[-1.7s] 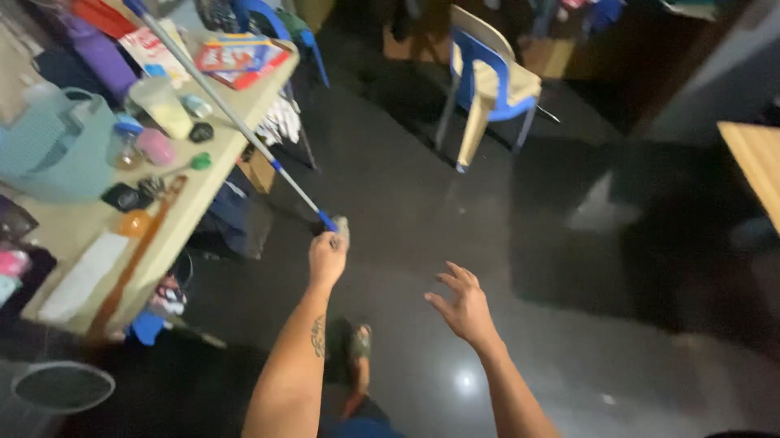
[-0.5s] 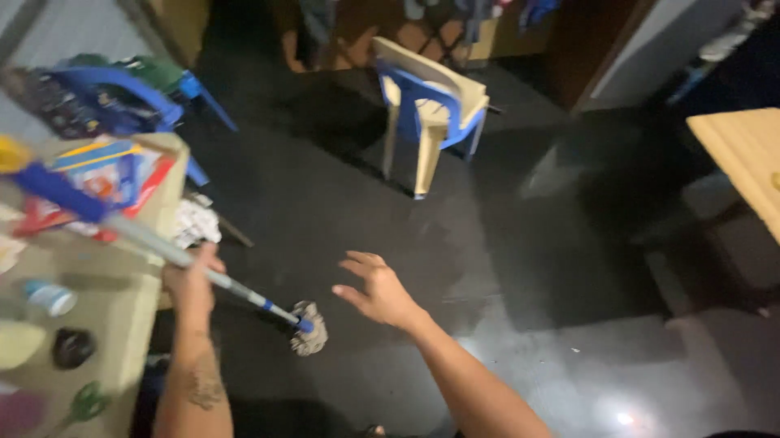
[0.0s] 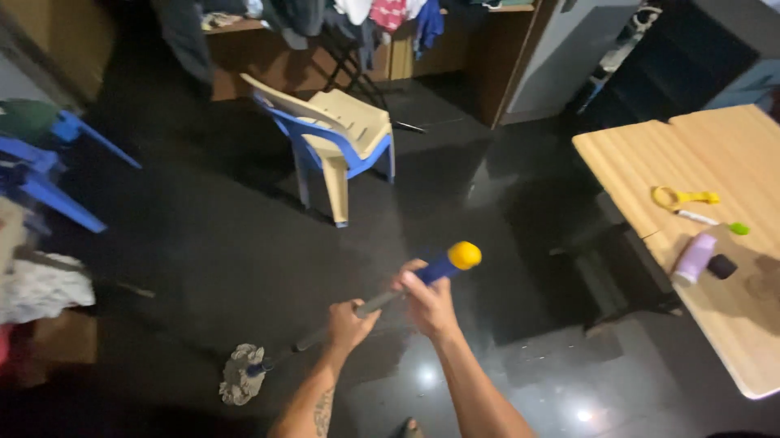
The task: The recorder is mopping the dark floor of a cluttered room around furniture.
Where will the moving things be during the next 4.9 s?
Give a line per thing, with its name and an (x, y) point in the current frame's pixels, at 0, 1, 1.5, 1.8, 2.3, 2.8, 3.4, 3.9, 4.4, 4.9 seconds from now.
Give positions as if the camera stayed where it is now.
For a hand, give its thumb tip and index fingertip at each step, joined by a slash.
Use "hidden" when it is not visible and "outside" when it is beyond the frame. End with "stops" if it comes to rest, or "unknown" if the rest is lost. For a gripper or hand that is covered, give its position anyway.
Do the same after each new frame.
mop with grey and blue handle: (335, 325) (573, 164) (573, 133) (576, 121) (582, 108) (585, 127) (619, 85) (590, 67) (605, 50) (588, 85)
stacked beige and blue plastic chairs: (335, 134) (398, 111) (391, 126) (410, 108) (386, 109) (378, 113) (477, 17) stops
left hand: (378, 307)/(368, 310) (410, 185)/(406, 166) (370, 169)/(366, 168) (389, 161)/(384, 163) (377, 161)/(373, 163) (358, 172)/(355, 174) (465, 176)/(462, 156) (579, 143)/(568, 145) (576, 136)/(567, 139) (542, 171)/(550, 159)
right hand: (404, 278)/(402, 276) (663, 181)/(656, 199) (710, 130)/(690, 149) (717, 86)/(704, 107) (718, 43)/(705, 67) (734, 54)/(719, 75) (745, 58)/(718, 78) (657, 100)/(643, 105) (684, 119)/(663, 140) (616, 171)/(605, 149)

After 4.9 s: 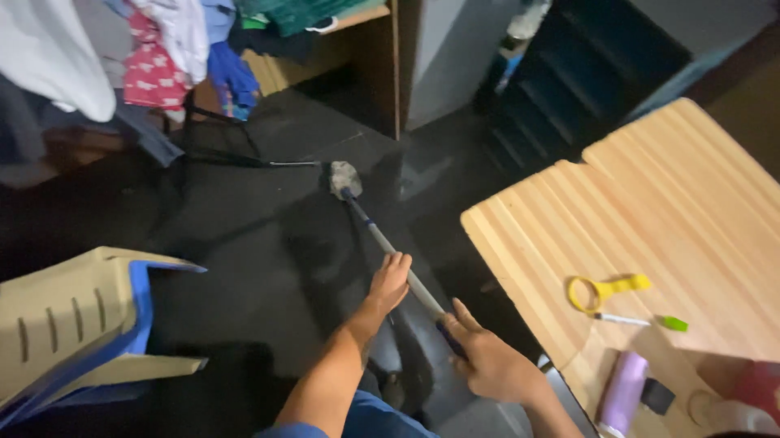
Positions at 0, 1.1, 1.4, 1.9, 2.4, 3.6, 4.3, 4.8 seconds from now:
mop with grey and blue handle: (386, 246) (414, 186) (445, 198) (506, 281) (462, 184) (474, 305) (373, 174) (347, 159)
left hand: (403, 280)/(407, 264) (409, 235)/(425, 222) (441, 253)/(455, 237) (526, 373)/(537, 357) (470, 247)/(478, 235) (503, 416)/(517, 399) (391, 235)/(397, 220) (373, 217)/(375, 203)
right hand: (460, 365)/(442, 322) (424, 259)/(430, 246) (458, 279)/(463, 264) (569, 437)/(566, 387) (495, 269)/(495, 247) outside (400, 248)/(406, 235) (380, 223)/(383, 207)

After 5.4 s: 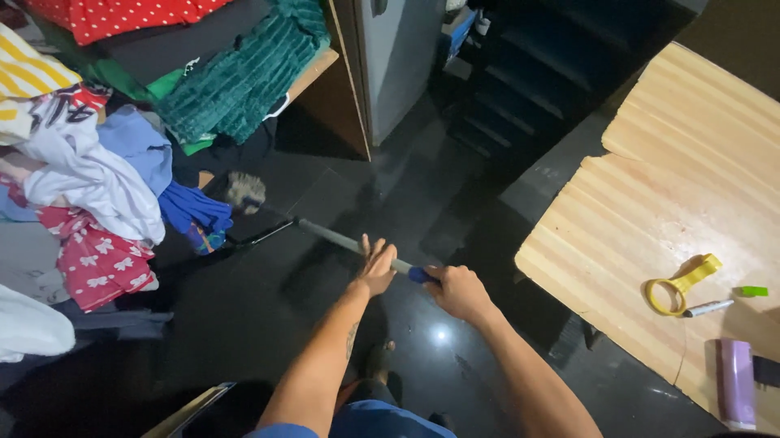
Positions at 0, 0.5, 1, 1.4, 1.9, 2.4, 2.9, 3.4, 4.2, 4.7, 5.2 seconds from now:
mop with grey and blue handle: (331, 235) (321, 229) (325, 306) (394, 289) (445, 322) outside (261, 405) (191, 318) (278, 355) (378, 396) (412, 376)
left hand: (393, 269)/(393, 258) (372, 264)/(365, 255) (395, 318)/(390, 309) (448, 319)/(450, 309) (509, 347)/(498, 339) (439, 426)/(425, 409) (337, 415)/(338, 398) (251, 347)/(257, 331) (336, 367)/(334, 351) (449, 408)/(448, 388) (487, 386)/(487, 375)
right hand: (427, 285)/(425, 271) (389, 303)/(386, 282) (435, 358)/(423, 330) (498, 372)/(490, 342) (563, 426)/(543, 380) outside outside (272, 392)/(270, 362) (374, 408)/(364, 384) outside outside

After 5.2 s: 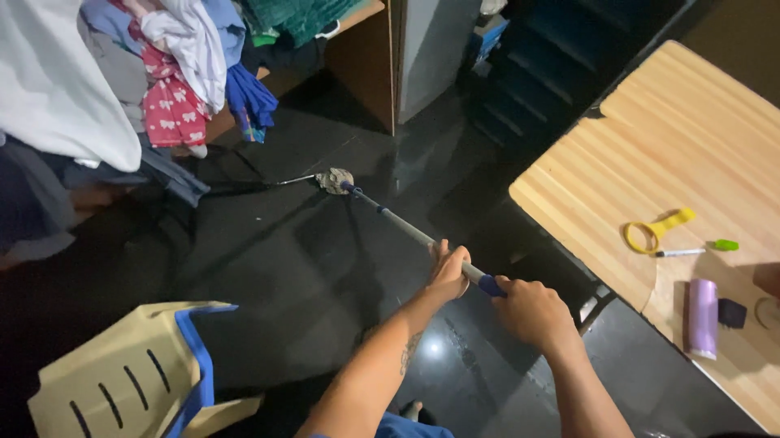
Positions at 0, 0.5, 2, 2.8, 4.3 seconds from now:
mop with grey and blue handle: (408, 229) (412, 214) (526, 241) (522, 182) (496, 282)
left hand: (465, 271)/(468, 259) (456, 266)/(460, 255) (531, 319)/(544, 309) (511, 256)/(523, 255) (500, 350)/(513, 343)
right hand: (497, 300)/(496, 278) (480, 295)/(486, 280) (564, 366)/(576, 345) (534, 282)/(548, 275) (534, 424)/(544, 389)

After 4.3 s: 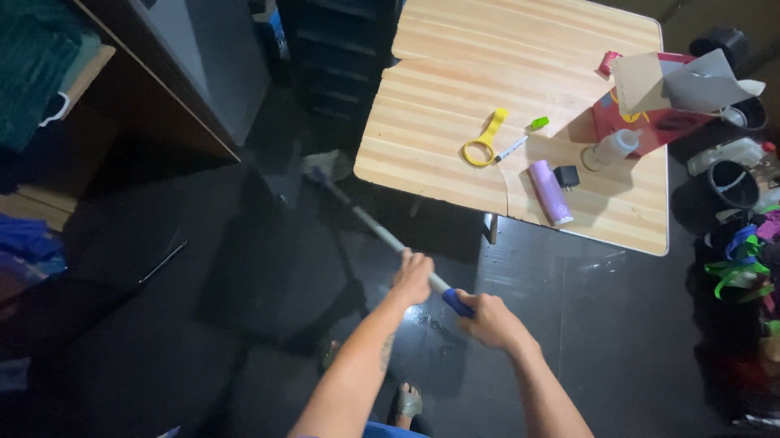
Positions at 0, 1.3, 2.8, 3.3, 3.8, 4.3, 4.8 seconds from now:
mop with grey and blue handle: (380, 231) (320, 247) (294, 240) (371, 273) (433, 282) (271, 294) (355, 299)
left hand: (425, 281)/(431, 269) (385, 279)/(387, 270) (360, 270)/(353, 250) (429, 306)/(425, 292) (500, 313)/(494, 296) (333, 312)/(331, 298) (422, 332)/(417, 314)
right hand: (462, 323)/(458, 290) (424, 309)/(415, 286) (391, 284)/(394, 272) (504, 337)/(503, 319) (598, 360)/(592, 333) (387, 333)/(395, 330) (500, 366)/(496, 349)

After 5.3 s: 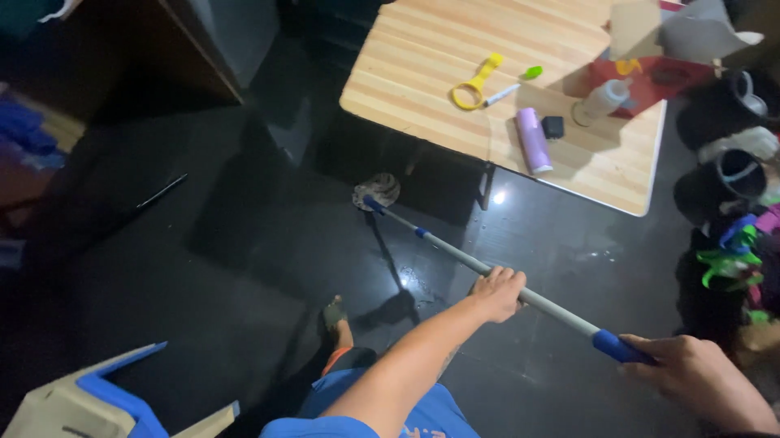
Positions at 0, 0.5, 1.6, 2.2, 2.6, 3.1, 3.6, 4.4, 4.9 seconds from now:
mop with grey and blue handle: (453, 251) (278, 250) (420, 264) (269, 286) (416, 294) (414, 265) (240, 273) (376, 321) (439, 308)
left hand: (522, 304)/(518, 285) (334, 280)/(334, 268) (496, 322)/(490, 300) (329, 318)/(325, 299) (495, 355)/(491, 334) (497, 307)/(488, 286) (298, 293)/(294, 278) (433, 356)/(436, 333) (500, 350)/(496, 330)
right hand: (627, 369)/(623, 344) (397, 308)/(399, 302) (594, 385)/(592, 359) (383, 350)/(383, 332) (592, 407)/(593, 390) (597, 344)/(601, 333) (345, 318)/(348, 312) (522, 395)/(516, 377) (592, 403)/(590, 373)

